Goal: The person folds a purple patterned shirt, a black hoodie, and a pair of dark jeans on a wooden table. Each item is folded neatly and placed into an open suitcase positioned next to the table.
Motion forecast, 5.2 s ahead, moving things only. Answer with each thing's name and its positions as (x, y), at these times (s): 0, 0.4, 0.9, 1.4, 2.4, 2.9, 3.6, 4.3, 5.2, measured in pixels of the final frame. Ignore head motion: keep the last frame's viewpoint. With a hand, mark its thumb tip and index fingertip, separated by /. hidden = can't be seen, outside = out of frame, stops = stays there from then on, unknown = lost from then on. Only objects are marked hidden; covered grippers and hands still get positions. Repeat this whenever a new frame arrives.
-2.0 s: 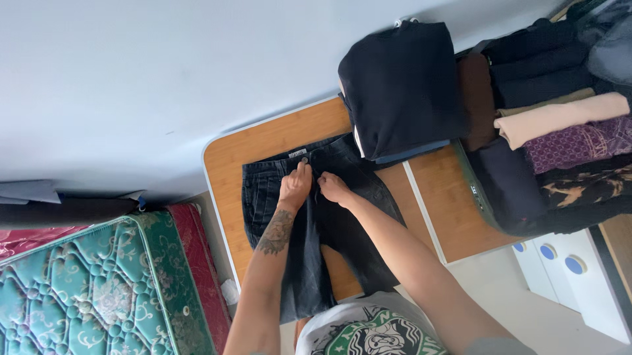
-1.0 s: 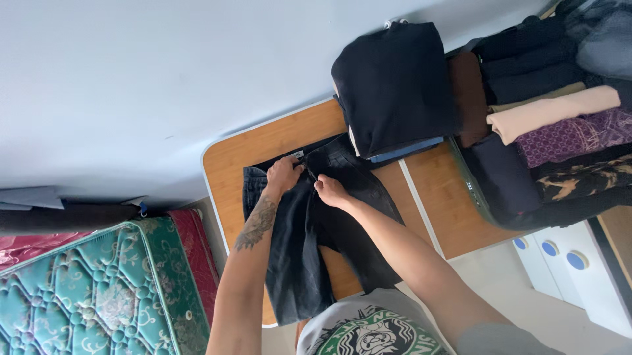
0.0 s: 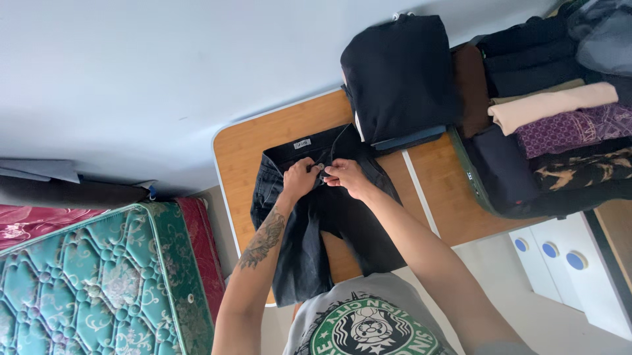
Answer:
dark jeans: (322, 214) (324, 218) (324, 216) (323, 217) (323, 221) (331, 223) outside outside outside
left hand: (319, 166)/(314, 167) (319, 173)/(315, 171) (319, 182)/(315, 179) (318, 176)/(316, 173) (305, 201)/(301, 193) (261, 198)/(256, 190) (309, 321)/(291, 290) outside (414, 347)/(419, 277)
right hand: (327, 168)/(329, 171) (330, 171)/(329, 176) (324, 176)/(327, 180) (324, 174)/(327, 175) (336, 183)/(321, 166) (384, 185)/(397, 171) (532, 344)/(555, 316) (492, 345)/(518, 303) outside

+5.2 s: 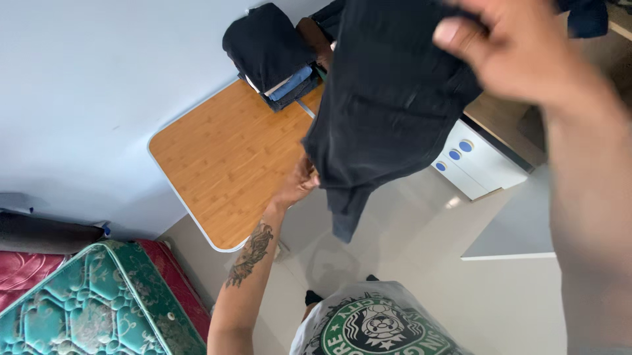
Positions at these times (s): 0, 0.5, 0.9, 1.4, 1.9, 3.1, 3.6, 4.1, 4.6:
dark jeans: (380, 133) (395, 114) (391, 108) (298, 145) (299, 152) (303, 138) (306, 141) (298, 145) (295, 144)
left hand: (322, 179)/(318, 147) (328, 200)/(320, 197) (260, 187)/(251, 180) (234, 168)/(217, 146) (226, 175)/(211, 178) (151, 165)/(152, 165) (163, 172)/(168, 172) (171, 164)/(168, 179) (189, 164)/(177, 154)

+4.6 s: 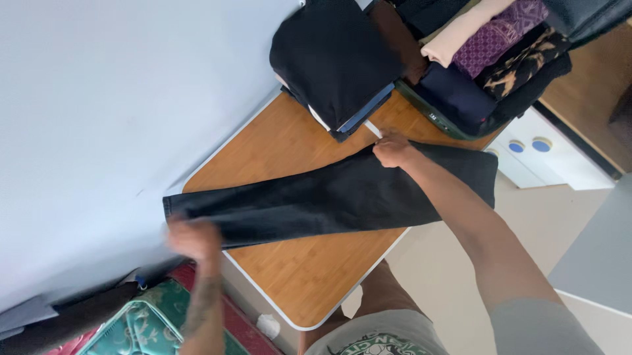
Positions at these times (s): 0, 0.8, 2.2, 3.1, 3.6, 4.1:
dark jeans: (341, 195) (342, 199) (352, 199) (326, 204) (300, 205) (304, 210)
left hand: (204, 225)/(188, 216) (321, 224)/(298, 199) (365, 200)/(356, 170) (214, 229)/(206, 244) (169, 243)/(171, 232) (284, 210)/(287, 201)
right hand: (388, 157)/(387, 157) (368, 156)/(376, 134) (376, 201)/(375, 173) (373, 202)/(368, 174) (345, 203)/(340, 177) (305, 212)/(299, 188)

